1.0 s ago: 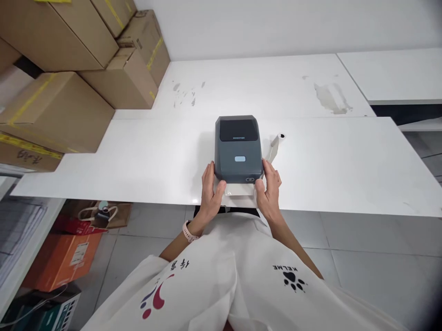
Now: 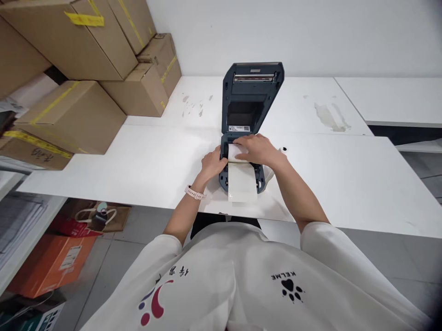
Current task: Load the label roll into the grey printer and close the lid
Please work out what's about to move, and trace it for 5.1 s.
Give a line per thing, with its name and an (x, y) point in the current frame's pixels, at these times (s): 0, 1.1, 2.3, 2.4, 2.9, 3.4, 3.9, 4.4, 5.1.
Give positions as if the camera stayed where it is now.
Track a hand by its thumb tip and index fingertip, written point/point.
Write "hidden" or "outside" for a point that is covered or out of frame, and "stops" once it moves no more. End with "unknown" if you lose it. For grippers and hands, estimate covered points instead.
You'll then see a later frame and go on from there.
large white label roll: (239, 153) (277, 127) (273, 130) stops
small white label roll: (283, 151) (283, 151) (236, 155) (236, 156) (238, 159) stops
left hand: (222, 160)/(223, 147) (224, 160)/(223, 147) (223, 159)/(223, 147) (223, 160)/(224, 146) (227, 159)/(223, 146) (227, 158)/(223, 146) (230, 157)/(224, 146) stops
right hand: (236, 153)/(232, 142) (272, 134)/(274, 118) (239, 158)/(232, 151) (240, 162)/(234, 157) (244, 183)/(240, 180) (243, 184)/(234, 180) (236, 190)/(233, 182) (237, 194)/(235, 181) (239, 195)/(236, 182)

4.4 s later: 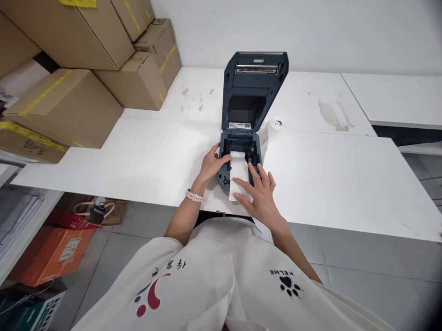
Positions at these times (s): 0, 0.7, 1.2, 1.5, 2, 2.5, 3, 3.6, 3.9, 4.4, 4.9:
grey label printer lid: (252, 89) (252, 89) (253, 90) (254, 121) (243, 156) (243, 157) (242, 157) (250, 103) (251, 94) stops
small white label roll: (238, 156) (238, 156) (238, 156) (238, 156) (238, 156) (238, 156) (238, 156) (238, 156) (238, 156) (236, 157) (289, 154)
left hand: (231, 155)/(223, 143) (231, 154)/(221, 143) (238, 191)/(217, 166) (214, 172)/(207, 163) (232, 168)/(217, 152) (238, 192)/(232, 210) (237, 192)/(235, 210) (230, 159)/(221, 143) (229, 158)/(224, 137) (224, 160)/(223, 135) (225, 159)/(222, 136)
right hand: (235, 193)/(233, 180) (237, 194)/(234, 181) (307, 71)/(289, 69) (304, 102)/(264, 104) (252, 171)/(243, 160) (253, 172)/(245, 163) (247, 177)/(242, 170) (292, 72)/(299, 34) (276, 72)/(271, 56) (237, 159)/(229, 157) (284, 161)/(286, 152)

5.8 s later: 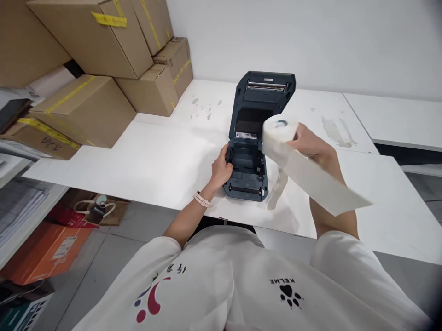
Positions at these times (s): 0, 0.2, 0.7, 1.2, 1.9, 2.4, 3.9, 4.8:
grey label printer lid: (260, 104) (260, 104) (260, 104) (260, 104) (260, 104) (260, 104) (248, 165) (248, 165)
large white label roll: (279, 136) (248, 153) (244, 158) stops
left hand: (230, 166)/(229, 143) (229, 166)/(227, 144) (229, 165)/(227, 143) (228, 165)/(227, 143) (228, 165)/(229, 144) (230, 164)/(228, 146) (239, 175)/(226, 162) (241, 203)/(231, 214)
right hand: (271, 149)/(271, 134) (250, 165)/(244, 148) (247, 170)/(242, 156) (241, 177)/(236, 167) (237, 192)/(233, 178) (234, 196)/(234, 178) (260, 175)/(275, 158) (260, 178)/(263, 164)

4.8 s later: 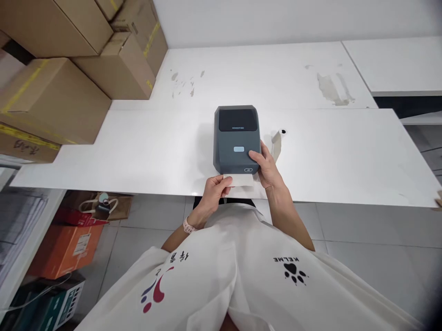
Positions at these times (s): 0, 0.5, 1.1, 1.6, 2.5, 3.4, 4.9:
grey label printer lid: (237, 140) (237, 140) (236, 140) (244, 74) (241, 64) stops
large white label roll: (234, 134) (234, 134) (234, 134) (234, 134) (262, 122) (268, 107) (268, 107)
small white label roll: (282, 134) (282, 134) (282, 134) hidden hidden (282, 135) (232, 139)
left hand: (232, 179)/(224, 191) (210, 166)/(214, 178) (211, 160)/(213, 147) (218, 141)/(211, 130) (217, 143)/(217, 134) stops
right hand: (248, 151)/(252, 137) (238, 146)/(258, 119) (266, 152)/(261, 137) (259, 76)/(284, 32) (258, 139)/(246, 106) (278, 143)/(276, 129) (234, 170)/(227, 166)

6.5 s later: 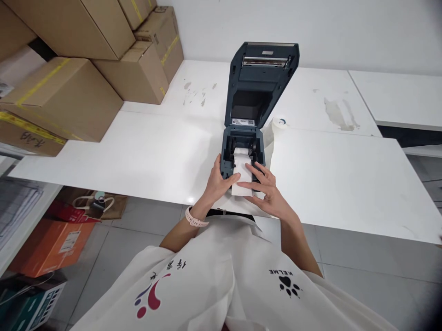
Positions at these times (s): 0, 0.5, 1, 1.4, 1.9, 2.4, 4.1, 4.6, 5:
grey label printer lid: (258, 84) (257, 85) (245, 156) (246, 154) (244, 155) (257, 86) stops
large white label roll: (278, 126) (278, 126) (278, 126) (278, 126) (278, 126) (278, 126) (278, 126) (281, 128) (262, 138)
small white label roll: (242, 152) (242, 152) hidden hidden hidden hidden (294, 154) (287, 155) (287, 155)
left hand: (238, 172)/(220, 153) (240, 183)/(220, 159) (224, 163)/(217, 154) (235, 170)/(226, 157) (243, 191)/(237, 205) (237, 189)/(239, 205) (229, 152)/(225, 134) (225, 153)/(223, 133) (225, 153)/(223, 133)
right hand: (246, 194)/(238, 183) (298, 57)/(295, 41) (256, 165)/(249, 154) (257, 166)/(252, 153) (256, 169)/(249, 162) (241, 186)/(244, 166) (286, 162)/(286, 154) (278, 137)/(283, 123) unknown

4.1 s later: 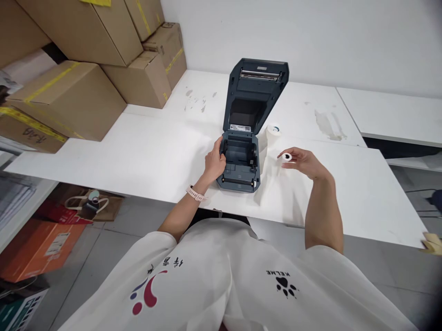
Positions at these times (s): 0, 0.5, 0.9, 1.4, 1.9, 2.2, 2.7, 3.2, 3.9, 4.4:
grey label printer lid: (253, 95) (253, 95) (253, 95) (253, 95) (253, 95) (253, 95) (253, 95) (254, 96) (241, 156) (241, 157)
large white label roll: (273, 133) (275, 134) (258, 143) (237, 153) (238, 151) (238, 151) (238, 151) (238, 151) hidden hidden
left hand: (227, 154)/(223, 137) (223, 155)/(221, 136) (223, 155)/(221, 137) (221, 157)/(220, 136) (222, 156)/(221, 136) (222, 156)/(222, 136) (227, 162)/(221, 149) (230, 173)/(218, 156) (226, 167)/(214, 155) (225, 176)/(217, 166)
right hand: (279, 166)/(280, 158) (273, 143)/(277, 130) unknown

